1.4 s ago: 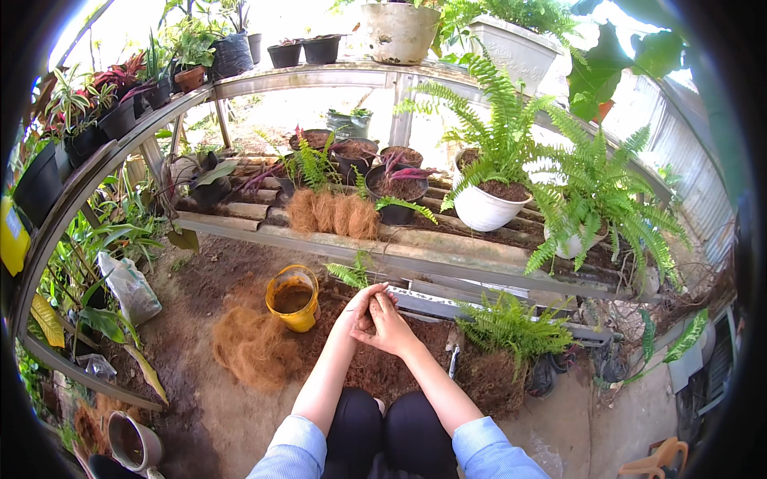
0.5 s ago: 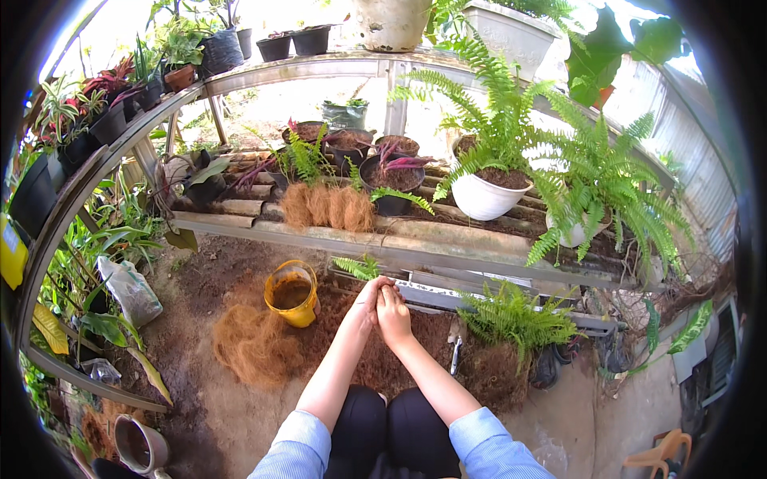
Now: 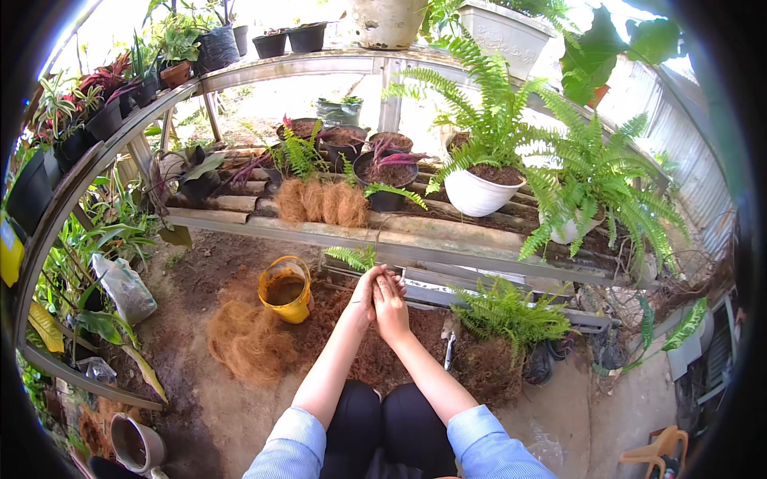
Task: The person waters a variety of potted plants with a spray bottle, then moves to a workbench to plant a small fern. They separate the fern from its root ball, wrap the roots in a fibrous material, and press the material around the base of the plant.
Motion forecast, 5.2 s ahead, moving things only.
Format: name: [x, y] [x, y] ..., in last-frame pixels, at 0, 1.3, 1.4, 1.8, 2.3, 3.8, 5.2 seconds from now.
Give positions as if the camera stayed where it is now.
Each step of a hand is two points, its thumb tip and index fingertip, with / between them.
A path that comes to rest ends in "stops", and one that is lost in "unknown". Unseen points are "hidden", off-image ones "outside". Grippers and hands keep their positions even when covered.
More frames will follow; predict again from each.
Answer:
small fern with soil root ball: [372, 283] [376, 277] [374, 277] [372, 276] [376, 276] [388, 280] [374, 290]
left hand: [378, 266]/[388, 274] [367, 268]/[390, 266] [371, 269]/[392, 267] [364, 267]/[386, 264] [370, 271]/[389, 259] [361, 263]/[395, 266] [366, 285]/[382, 274]
right hand: [377, 296]/[374, 278] [387, 285]/[386, 269] [383, 283]/[382, 269] [380, 273]/[375, 268] [386, 276]/[380, 269] [413, 268]/[397, 263] [393, 285]/[383, 277]

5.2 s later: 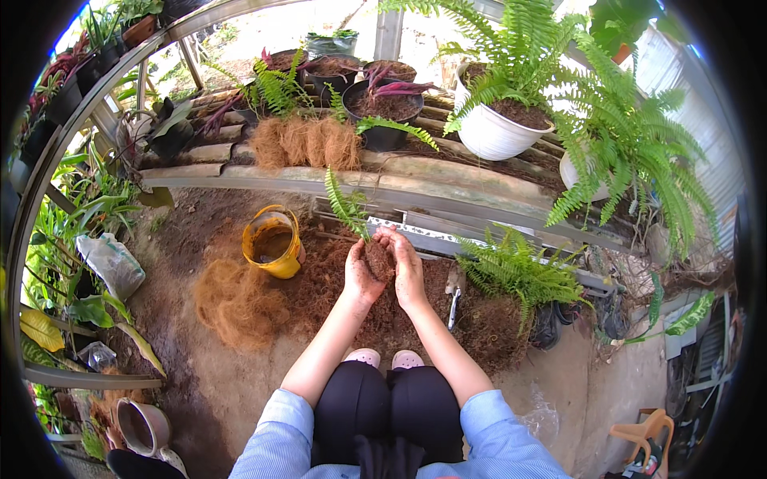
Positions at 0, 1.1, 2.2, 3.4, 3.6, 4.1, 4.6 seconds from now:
small fern with soil root ball: [373, 247] [360, 280] [352, 282] [341, 237] [334, 232] [350, 233] [356, 233]
handful of brown soil: hidden hidden [401, 295] [431, 227] [436, 228] [439, 227] [401, 225]
left hand: [363, 240]/[382, 226] [356, 273]/[369, 277] [348, 276]/[362, 279] [324, 219]/[357, 213] [316, 214]/[350, 205] [331, 213]/[368, 213] [345, 215]/[377, 207]
right hand: [395, 243]/[384, 232] [402, 316]/[410, 300] [396, 296]/[398, 289] [443, 218]/[432, 212] [450, 218]/[438, 214] [450, 216]/[441, 209] [413, 214]/[404, 205]

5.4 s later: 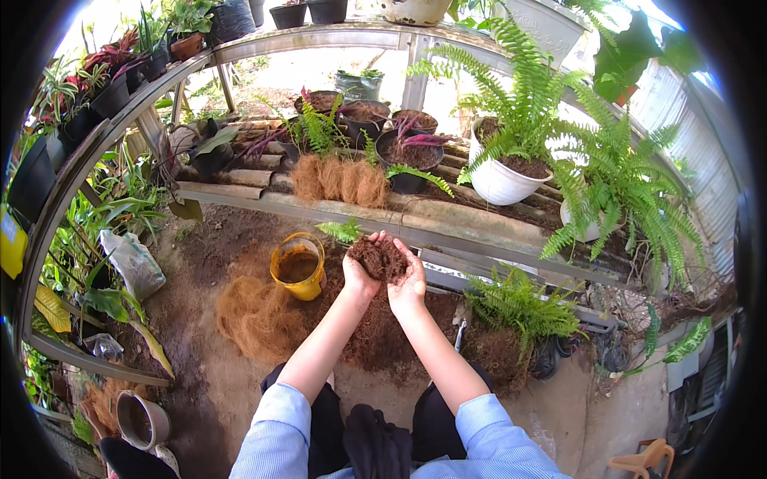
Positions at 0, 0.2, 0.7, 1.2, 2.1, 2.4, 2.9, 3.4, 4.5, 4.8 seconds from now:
small fern with soil root ball: [364, 250] [369, 254] [376, 256] [378, 258] [378, 256] [378, 256] [385, 259] [381, 255] stops
left hand: [359, 242]/[375, 235] [363, 244]/[377, 240] [378, 245]/[390, 242] [366, 248]/[388, 243] [373, 250]/[391, 241] [374, 248]/[391, 242] [381, 251]/[403, 247] [377, 247]/[397, 243] [375, 244]/[395, 242] [377, 251]/[395, 247]
right hand: [408, 251]/[399, 239] [409, 251]/[400, 243] [388, 249]/[380, 243] [387, 247]/[390, 241] [395, 246]/[389, 235] [384, 250]/[377, 242] [379, 262]/[375, 254] [378, 258]/[377, 248] [379, 261]/[379, 245] [378, 263]/[376, 252]

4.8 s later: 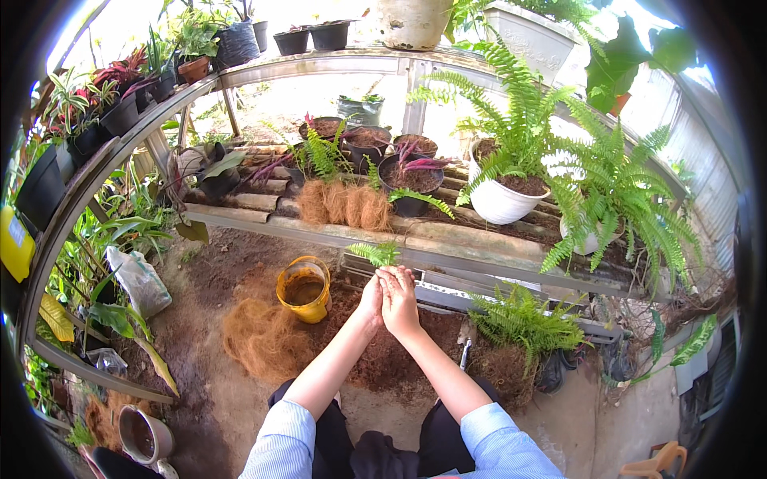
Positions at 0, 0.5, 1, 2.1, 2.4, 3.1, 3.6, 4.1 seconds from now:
small fern with soil root ball: [385, 279] [380, 278] [386, 281] [381, 278] [379, 283] [382, 275] [391, 280] [406, 271]
left hand: [383, 273]/[400, 268] [376, 267]/[398, 264] [386, 256]/[404, 271] [385, 258]/[401, 269] [391, 271]/[395, 278] [371, 266]/[395, 257] [378, 267]/[408, 264] [378, 268]/[401, 265]
right hand: [384, 283]/[382, 272] [379, 294]/[382, 268] [389, 299]/[384, 274] [385, 297]/[382, 274] [383, 300]/[385, 280] [401, 272]/[401, 254] [395, 279]/[392, 273] [428, 264]/[414, 256]

